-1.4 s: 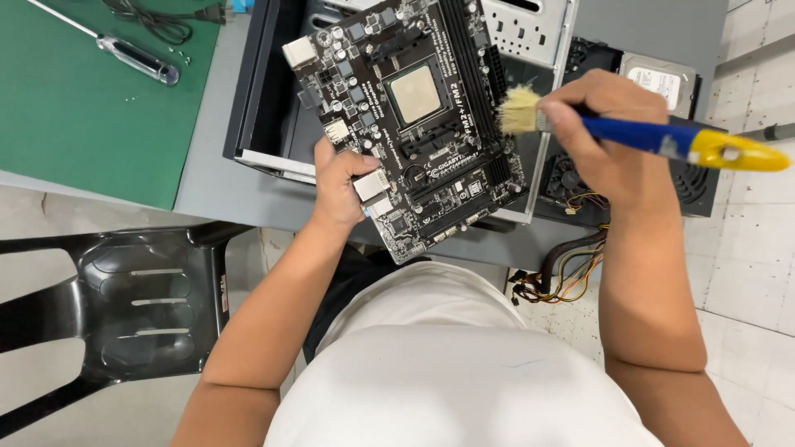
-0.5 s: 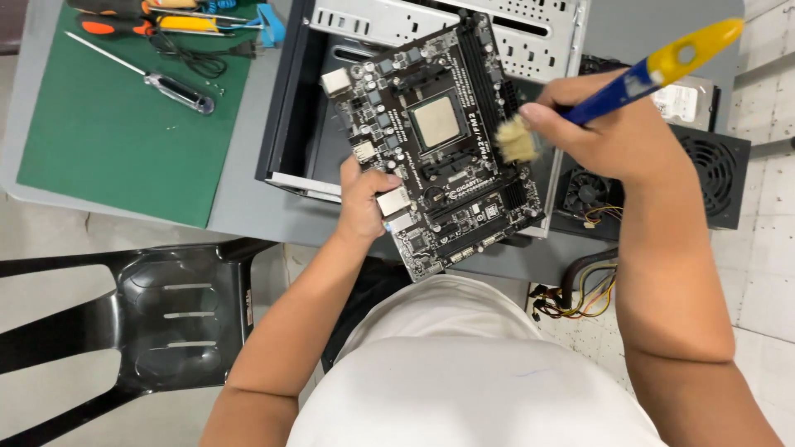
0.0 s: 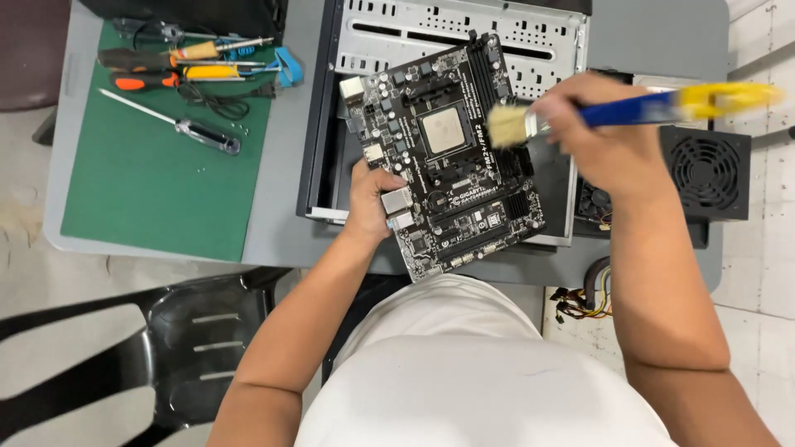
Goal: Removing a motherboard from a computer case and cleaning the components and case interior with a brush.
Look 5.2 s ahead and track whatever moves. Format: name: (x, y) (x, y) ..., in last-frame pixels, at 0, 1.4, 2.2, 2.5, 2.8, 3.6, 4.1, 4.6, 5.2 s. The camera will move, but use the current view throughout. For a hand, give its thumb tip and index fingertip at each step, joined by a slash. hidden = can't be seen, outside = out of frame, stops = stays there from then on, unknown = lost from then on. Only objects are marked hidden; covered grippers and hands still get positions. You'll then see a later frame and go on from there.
black motherboard: (443, 159) (435, 155) (432, 158) (435, 155) (435, 157) (408, 140) (411, 147) (396, 128) (390, 95)
blue and yellow paintbrush: (634, 110) (576, 91) (506, 154) (505, 166) (494, 170) (558, 224) (622, 255) (563, 269) (505, 281)
left hand: (399, 182)/(395, 165) (400, 182)/(402, 172) (399, 187)/(399, 178) (401, 186)/(402, 171) (401, 187)/(398, 179) (373, 173)/(371, 153) (364, 174)/(363, 164) (335, 166)/(328, 160) (354, 147)/(339, 136)
right hand: (543, 97)/(547, 115) (507, 88)/(506, 116) (440, 117)/(469, 146) (418, 159)/(449, 188) (432, 133)/(467, 167) (495, 187)/(494, 198) (551, 211)/(539, 205) (506, 217)/(494, 216) (461, 240)/(449, 238)

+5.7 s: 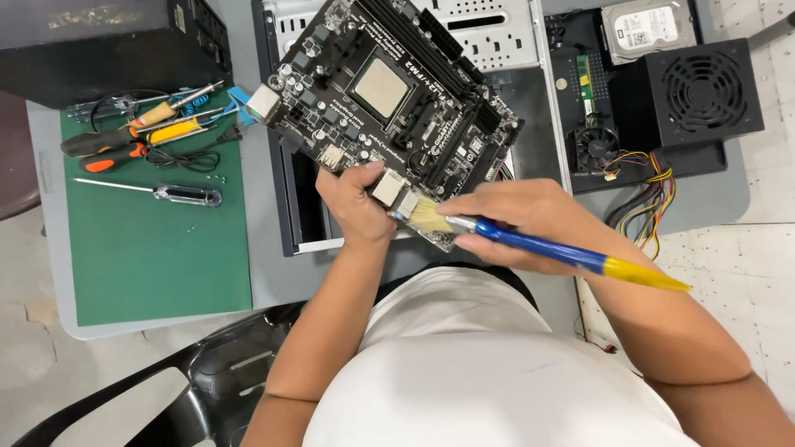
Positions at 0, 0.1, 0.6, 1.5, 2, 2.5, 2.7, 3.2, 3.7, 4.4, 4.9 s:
black motherboard: (390, 114) (391, 126) (399, 135) (368, 135) (377, 133) (403, 136) (393, 143) (393, 152) (403, 152) (449, 187) (439, 195)
blue and yellow paintbrush: (547, 250) (538, 232) (583, 226) (670, 189) (620, 211) (540, 259) (547, 224) (618, 184) (535, 173) (587, 86) (504, 157)
left hand: (370, 164)/(346, 146) (372, 169)/(351, 151) (383, 192)/(381, 189) (321, 190)/(301, 206) (339, 200)/(324, 174) (367, 193)/(356, 186) (350, 196)/(338, 169) (342, 206)/(331, 155) (373, 207)/(366, 180) (405, 223)/(398, 223) (406, 225)/(399, 221)
right hand: (458, 233)/(442, 214) (467, 219)/(448, 203) (516, 182)/(497, 186) (559, 152)/(553, 156) (518, 164)/(525, 197) (450, 220)/(461, 238) (468, 187)/(475, 208) (502, 145)/(499, 143) (483, 155)/(488, 173) (441, 51)/(445, 72) (361, 120)/(407, 151)

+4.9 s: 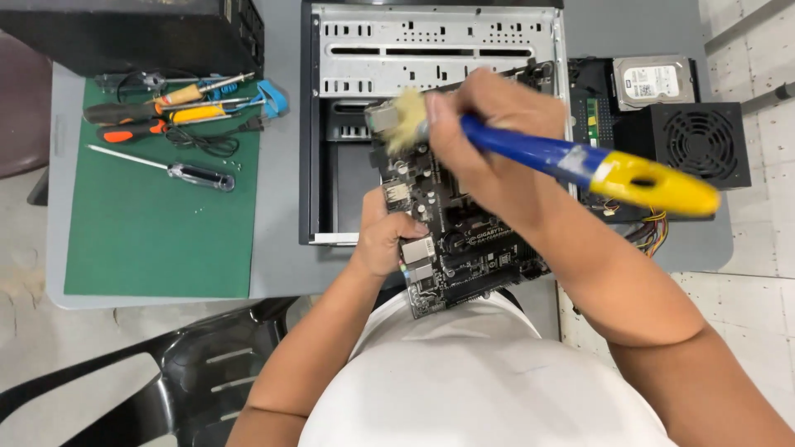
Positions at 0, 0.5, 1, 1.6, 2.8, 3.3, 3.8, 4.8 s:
black motherboard: (462, 199) (473, 202) (475, 194) (445, 188) (463, 131) (491, 144) (533, 178) (530, 186)
blue and yellow paintbrush: (553, 156) (588, 138) (517, 205) (474, 187) (616, 170) (689, 236) (736, 260) outside
left hand: (426, 224)/(419, 219) (427, 231)/(420, 221) (444, 218)/(443, 213) (404, 202)/(413, 180) (374, 127)/(406, 99) (407, 148)/(425, 111) (446, 193)/(464, 155) (437, 196)/(454, 161)
right hand: (425, 106)/(458, 143) (456, 117)/(436, 149) (406, 168)/(435, 194) (401, 168)/(410, 183) (510, 165)/(520, 191) (570, 229)/(566, 240) (622, 234)/(627, 236) (727, 183)/(712, 186)

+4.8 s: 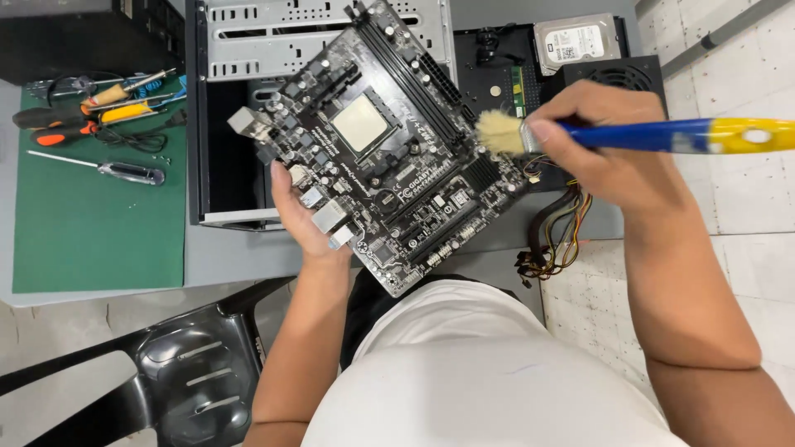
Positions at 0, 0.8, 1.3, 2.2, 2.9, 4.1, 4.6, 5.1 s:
black motherboard: (383, 151) (374, 131) (361, 111) (337, 118) (378, 153) (155, 208) (67, 252) (105, 232)
blue and yellow paintbrush: (640, 135) (601, 240) (536, 268) (570, 194) (610, 111) (158, 23) (291, 115) (418, 148)
left hand: (277, 165)/(302, 132) (266, 139)/(300, 117) (254, 136)/(280, 126) (219, 134)/(249, 117) (277, 129)/(307, 113) (23, 263)/(60, 226) outside/(23, 277) (36, 262)/(65, 281)
right hand: (533, 126)/(533, 133) (531, 170)/(527, 188) (462, 214)/(459, 221) (508, 155)/(473, 169) (515, 123)/(499, 156) (50, 10)/(113, 24) (253, 99)/(266, 116) (379, 120)/(388, 136)

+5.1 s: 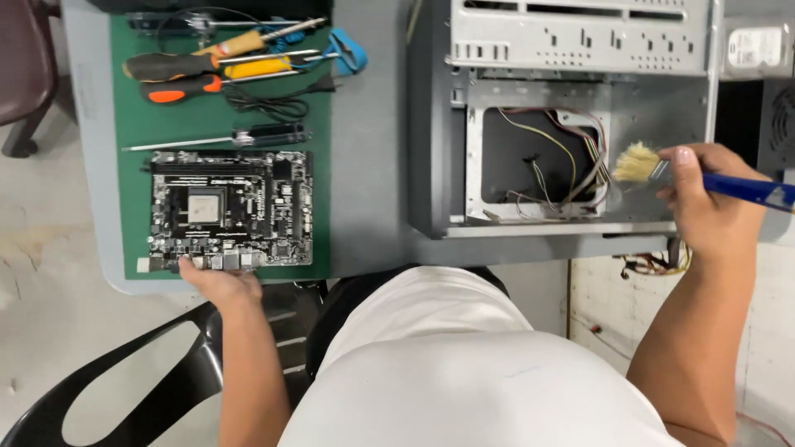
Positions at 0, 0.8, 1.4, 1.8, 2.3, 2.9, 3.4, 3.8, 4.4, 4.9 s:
blue and yellow paintbrush: (739, 187) (762, 216) (753, 216) (764, 214) (770, 175) (777, 161) (707, 225) (658, 256) (533, 240) (384, 149)
small metal port bracket: hidden hidden hidden hidden hidden (513, 177) (510, 202) (481, 222) (339, 241) (257, 261)
left hand: (184, 254)/(192, 267) (345, 147)/(330, 128) (479, 207)/(481, 216) (488, 200)/(484, 200) (579, 144)/(580, 108) (526, 202)/(511, 160) (523, 217)/(509, 182) (505, 232)/(486, 198) (354, 262)/(338, 220) (225, 294)/(232, 281)
right hand: (681, 145)/(663, 157) (713, 173)/(685, 173) (717, 178)/(689, 178) (721, 171)/(689, 170) (650, 126)/(652, 122) (595, 159)/(592, 162) (560, 218)/(550, 219) (534, 238)/(516, 243) (382, 268)/(375, 242) (319, 195)/(318, 192)

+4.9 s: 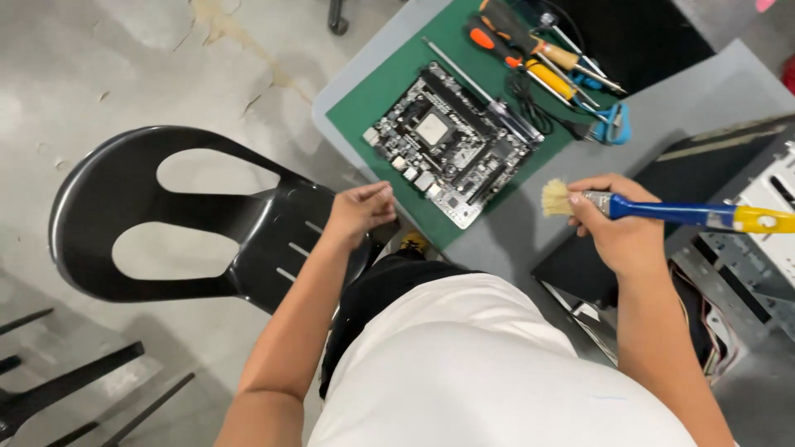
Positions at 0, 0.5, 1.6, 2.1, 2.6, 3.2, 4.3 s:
blue and yellow paintbrush: (671, 212) (433, 188) (425, 179) (580, 226) (692, 354) (633, 346) outside
small metal port bracket: (451, 192) (379, 166) (379, 156) hidden hidden hidden hidden
left hand: (392, 190)/(391, 186) (377, 173)/(375, 169) (380, 162)/(370, 155) (378, 169)/(367, 158) (553, 333)/(547, 332) (617, 358)/(636, 350) outside
right hand: (570, 196)/(569, 193) (438, 199)/(432, 185) (423, 201)/(430, 179) (546, 226)/(539, 246) (687, 373)/(672, 366) (640, 368)/(628, 360) outside

